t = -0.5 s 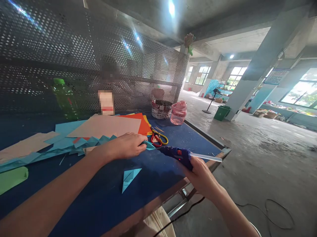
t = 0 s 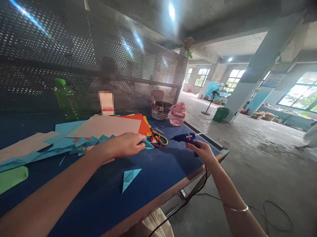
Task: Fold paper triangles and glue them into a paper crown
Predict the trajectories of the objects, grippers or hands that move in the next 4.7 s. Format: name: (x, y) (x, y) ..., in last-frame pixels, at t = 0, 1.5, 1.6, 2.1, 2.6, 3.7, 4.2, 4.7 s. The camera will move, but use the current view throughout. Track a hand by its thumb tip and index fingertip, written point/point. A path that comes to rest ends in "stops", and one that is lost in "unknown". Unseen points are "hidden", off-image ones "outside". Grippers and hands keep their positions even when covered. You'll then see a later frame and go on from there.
chain of folded blue paper triangles: (69, 147) (62, 149) (62, 149) (62, 151) (60, 151) (63, 148) stops
folded blue paper triangle: (130, 178) (156, 152) (154, 151) stops
left hand: (145, 143)/(142, 149) (144, 146)/(141, 150) (144, 147)/(141, 151) (146, 147)/(142, 152) (147, 147)/(142, 153) (145, 152)/(146, 155) stops
right hand: (187, 143)/(188, 147) (156, 156)/(158, 155) (159, 152)/(159, 151) (156, 148)/(155, 149) (153, 150)/(153, 150) (154, 151)/(154, 152) (154, 152)/(154, 152) (151, 153)/(150, 152)

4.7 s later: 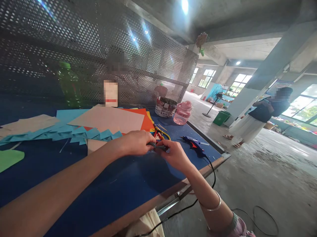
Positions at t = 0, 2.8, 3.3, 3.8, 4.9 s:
chain of folded blue paper triangles: (67, 134) (45, 194) (84, 169) (103, 164) (69, 160)
left hand: (153, 147)/(152, 151) (92, 139)/(110, 135) (115, 148)/(132, 150) unknown
right hand: (156, 149)/(154, 149) (151, 178)/(146, 181) (143, 172)/(137, 171) (141, 167)/(137, 165) (104, 151)/(105, 149)

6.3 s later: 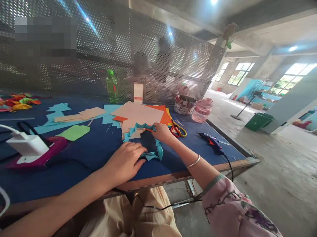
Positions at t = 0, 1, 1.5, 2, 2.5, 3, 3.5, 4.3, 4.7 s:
chain of folded blue paper triangles: (139, 128) (139, 127) (140, 128) (141, 129) (143, 128) (145, 127) (144, 124) stops
left hand: (144, 157)/(147, 154) (150, 157)/(148, 160) (144, 150)/(141, 152) (145, 145)/(142, 147) (146, 144)/(144, 145) (147, 145)/(145, 146) (143, 145)/(144, 145) (144, 147)/(144, 148) (146, 146)/(146, 150)
right hand: (155, 131)/(153, 130) (169, 142)/(158, 143) (161, 145)/(161, 143) (160, 147)/(160, 144) (160, 147)/(160, 144) (165, 146)/(162, 142) (171, 145)/(161, 138) (213, 141)/(219, 148) (214, 144)/(216, 145)

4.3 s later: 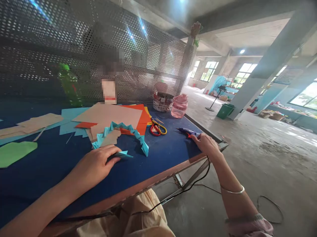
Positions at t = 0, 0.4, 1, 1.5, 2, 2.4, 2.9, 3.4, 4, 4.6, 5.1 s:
dark blue hot glue gun: (191, 134) (191, 133) (170, 133) (156, 147) (147, 152) (145, 154) (146, 154) (147, 154) (150, 154) (183, 133) (189, 133)
right hand: (192, 136)/(197, 141) (193, 138)/(195, 138) (175, 136)/(175, 142) (159, 156)/(164, 157) (154, 156)/(155, 154) (154, 157)/(154, 155) (156, 157)/(154, 154) (155, 158)/(155, 153) (159, 158)/(158, 154) (182, 143)/(187, 139) (189, 135)/(191, 137)

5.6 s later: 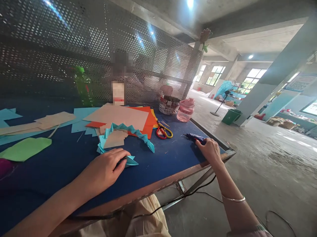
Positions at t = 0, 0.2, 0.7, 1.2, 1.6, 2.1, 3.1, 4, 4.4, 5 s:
chain of folded blue paper triangles: (120, 127) (119, 127) (120, 127) (121, 134) (125, 135) stops
right hand: (197, 140)/(203, 141) (194, 139)/(203, 135) (155, 142)/(144, 144) (140, 155)/(141, 147) (143, 156)/(143, 155) (141, 159)/(140, 156) (139, 158)/(140, 160) (139, 158)/(141, 161) (137, 159)/(140, 161) (136, 163)/(136, 160)

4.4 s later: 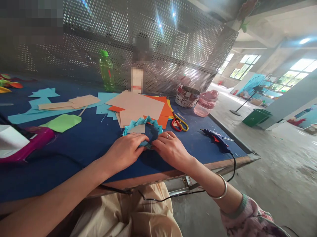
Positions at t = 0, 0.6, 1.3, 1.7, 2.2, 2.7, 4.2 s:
chain of folded blue paper triangles: (143, 121) (143, 121) (141, 120) (136, 114) (134, 108) stops
left hand: (144, 145)/(149, 143) (144, 146)/(147, 147) (143, 145)/(143, 148) (136, 137)/(138, 140) (127, 130)/(131, 133) (130, 132)/(133, 135) (129, 130)/(130, 133)
right hand: (152, 146)/(155, 148) (151, 149)/(151, 146) (148, 147)/(150, 148) (143, 141)/(143, 139) (136, 135)/(137, 132) (139, 134)/(139, 135) (134, 139)/(134, 127)

